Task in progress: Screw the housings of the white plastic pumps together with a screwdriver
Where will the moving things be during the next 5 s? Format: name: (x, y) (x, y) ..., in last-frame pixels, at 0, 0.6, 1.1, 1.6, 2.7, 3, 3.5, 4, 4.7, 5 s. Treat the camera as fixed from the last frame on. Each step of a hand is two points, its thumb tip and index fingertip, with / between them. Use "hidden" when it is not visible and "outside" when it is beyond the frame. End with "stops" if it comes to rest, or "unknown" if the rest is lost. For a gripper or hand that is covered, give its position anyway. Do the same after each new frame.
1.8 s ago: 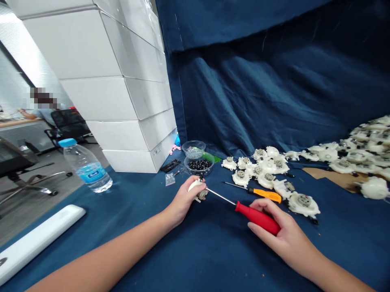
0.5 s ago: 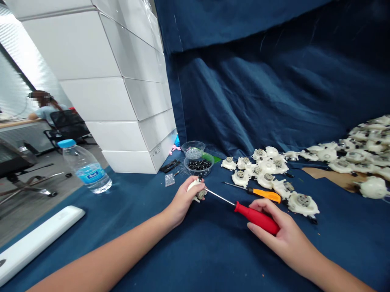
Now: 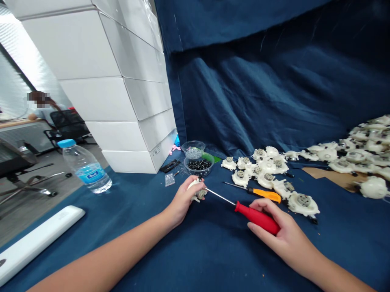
left hand: (205, 182)/(204, 182) (205, 182)/(204, 182) (205, 182)/(203, 182) (205, 183)/(203, 181) (205, 183)/(204, 182) (206, 183)/(203, 181) (206, 184)/(205, 184) (205, 184)/(204, 182) (206, 184)/(203, 182) (210, 189)/(207, 186)

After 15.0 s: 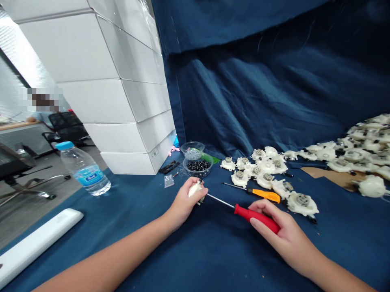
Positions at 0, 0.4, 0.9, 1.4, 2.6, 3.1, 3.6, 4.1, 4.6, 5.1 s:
left hand: (209, 189)/(203, 186) (209, 189)/(204, 185) (209, 190)/(204, 186) (209, 190)/(204, 186) (211, 192)/(204, 188) (211, 192)/(205, 188) (211, 192)/(205, 188) (210, 191)/(205, 188) (199, 178)/(204, 185) (205, 185)/(208, 188)

